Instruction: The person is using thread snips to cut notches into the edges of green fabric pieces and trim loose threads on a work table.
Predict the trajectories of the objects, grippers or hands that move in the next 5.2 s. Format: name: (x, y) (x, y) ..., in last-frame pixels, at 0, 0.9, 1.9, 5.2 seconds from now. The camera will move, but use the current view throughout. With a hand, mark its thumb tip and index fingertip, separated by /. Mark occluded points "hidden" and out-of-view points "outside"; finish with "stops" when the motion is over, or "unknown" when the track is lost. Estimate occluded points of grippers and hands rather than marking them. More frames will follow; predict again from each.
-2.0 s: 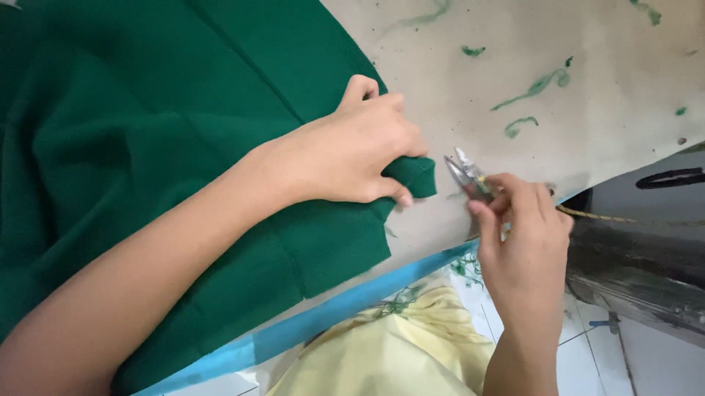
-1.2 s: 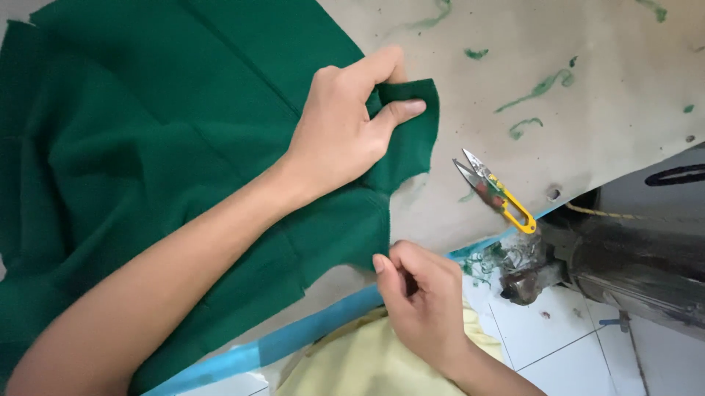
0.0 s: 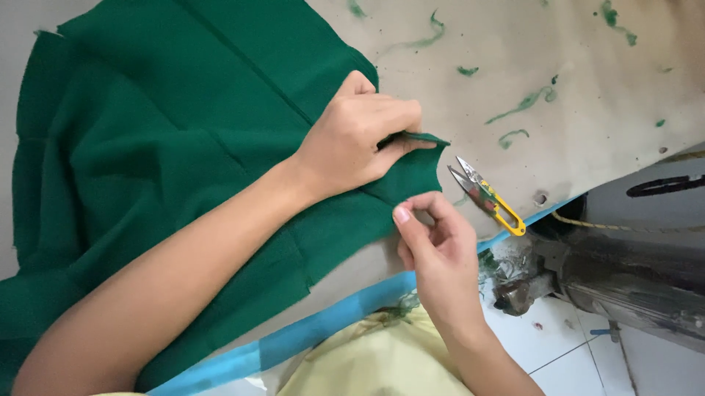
large green fabric piece: (187, 148) (191, 150) (217, 182) (200, 173)
left hand: (433, 136)/(399, 140) (427, 145)/(402, 142) (367, 37)/(353, 3) outside
right hand: (401, 209)/(403, 221) (441, 221)/(442, 227) (449, 275)/(454, 253) (532, 266)/(516, 258)

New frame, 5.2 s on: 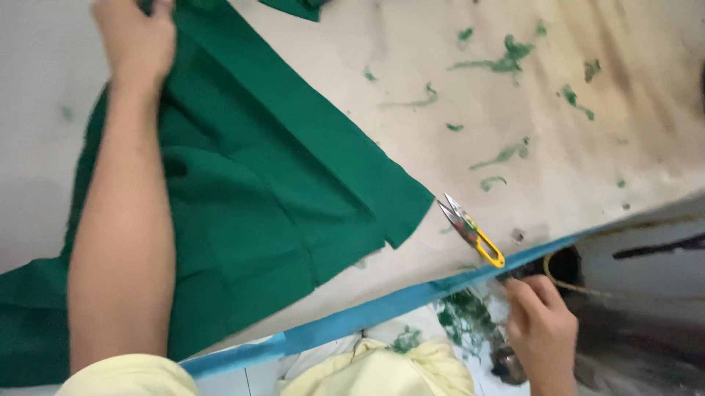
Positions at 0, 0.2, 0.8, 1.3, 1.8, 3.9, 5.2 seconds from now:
left hand: outside outside/(160, 11) outside/(165, 12) outside outside/(165, 15) outside outside
right hand: (519, 295)/(504, 286) (537, 279)/(530, 281) (436, 257)/(464, 282) (583, 297)/(586, 325) (435, 235)/(450, 215) (528, 261)/(557, 298) (423, 259)/(456, 285)

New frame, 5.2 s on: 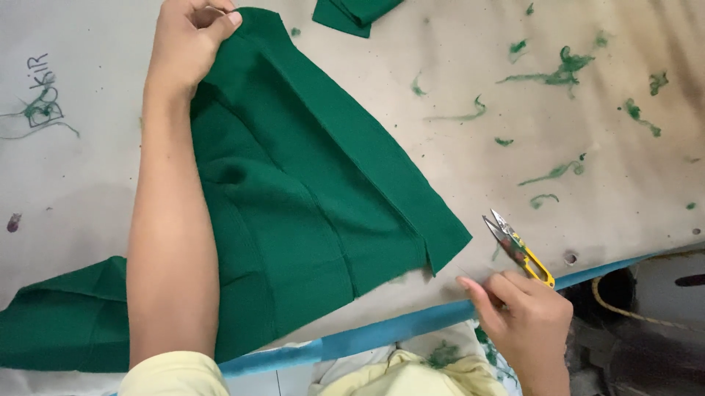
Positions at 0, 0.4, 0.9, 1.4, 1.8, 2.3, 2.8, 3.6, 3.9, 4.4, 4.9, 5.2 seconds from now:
large green fabric piece: (270, 204) (274, 202) (271, 199) (269, 209) (286, 252) (312, 266) (321, 266) (321, 267) (319, 269) stops
yellow thread snips: (518, 250) (518, 250) (531, 250) (535, 243) (598, 284) outside (414, 395) outside (402, 393) (401, 392) (400, 393) (396, 389)
left hand: (235, 16)/(234, 14) (236, 17)/(238, 22) (239, 11)/(241, 17) (254, 80)/(257, 76) (386, 269)/(403, 252) (384, 347)/(382, 341) (388, 349)/(369, 369) (385, 356)/(367, 374) (382, 359)/(370, 371) (381, 358)/(363, 378) (377, 358)/(362, 376) (377, 366)/(368, 372)
right hand: (463, 278)/(498, 307) (491, 287)/(524, 328) (544, 278)/(566, 264) (523, 254)/(526, 234) (568, 282)/(566, 297) (407, 394)/outside (411, 386)/outside (403, 377)/outside (399, 370)/outside (401, 366)/outside (402, 368)/outside (398, 362)/outside

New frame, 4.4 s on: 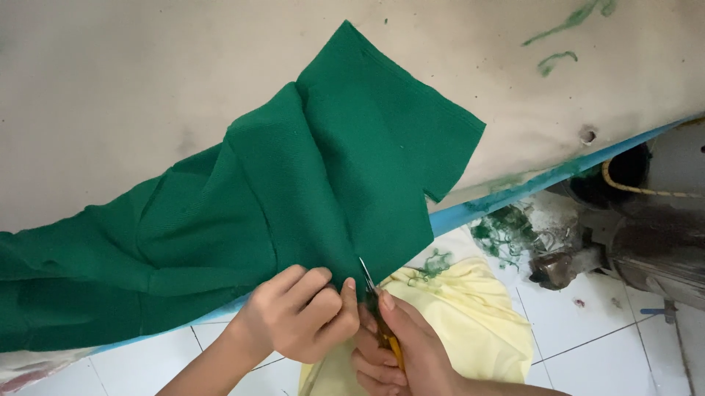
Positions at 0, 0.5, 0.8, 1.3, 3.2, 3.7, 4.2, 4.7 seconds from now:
large green fabric piece: (275, 198) (274, 199) (269, 201) (271, 202) (209, 125) (206, 113) (225, 133) (205, 122)
yellow thread snips: (380, 317) (379, 317) (377, 310) (377, 311) (551, 51) (540, 66) stops
right hand: (383, 286)/(375, 328) (384, 288)/(375, 330) (381, 282)/(375, 326) (382, 284)/(373, 330) (538, 51)/(569, 32) (427, 182)/(438, 189) (494, 205)/(481, 223) (514, 288)/(449, 276)

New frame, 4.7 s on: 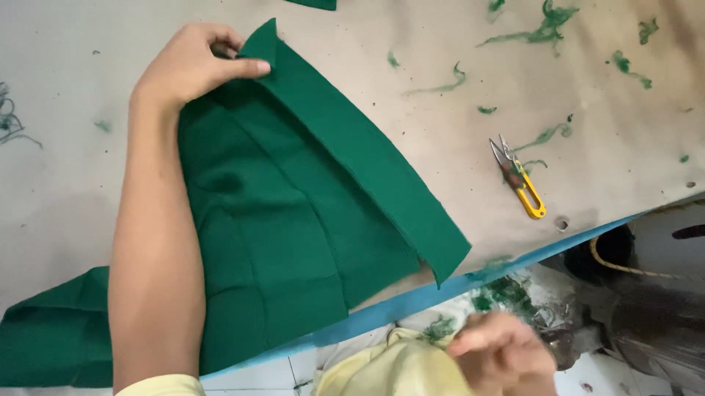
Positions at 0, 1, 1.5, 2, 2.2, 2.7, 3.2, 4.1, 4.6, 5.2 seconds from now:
left hand: (266, 66)/(246, 72) (205, 9)/(187, 43) (197, 0)/(187, 44) outside/(155, 31) outside/(128, 9) (260, 16)/(257, 4) (515, 288)/(525, 283) (521, 349)/(520, 318) (450, 293)/(461, 305) (463, 281)/(549, 276)
right hand: (506, 359)/(454, 346) (465, 280)/(504, 320) (583, 322)/(618, 357) unknown

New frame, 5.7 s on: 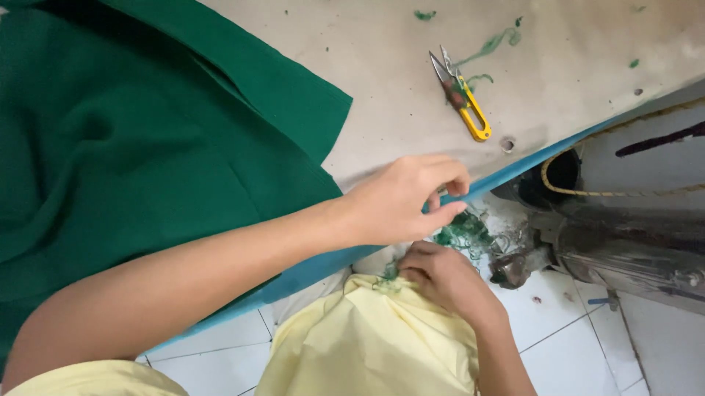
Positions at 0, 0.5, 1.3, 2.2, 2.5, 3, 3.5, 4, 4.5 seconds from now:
clump of green thread: (391, 272) (481, 258) (597, 239) (592, 213) (578, 204) (578, 204) (578, 204) hidden hidden
left hand: (460, 204)/(468, 189) (459, 189)/(468, 178) (462, 187)/(465, 180) (458, 190)/(463, 186) (459, 191)/(466, 187) (458, 192)/(464, 188) (458, 192)/(466, 189) (459, 191)/(463, 191) (452, 189)/(470, 123)
right hand: (406, 275)/(402, 271) (446, 195)/(446, 191) (615, 260)/(615, 232) (597, 209)/(620, 202) (601, 202)/(612, 192) (654, 214)/(673, 194) (541, 246)/(539, 230) (555, 280)/(572, 275) (564, 135)/(572, 118)

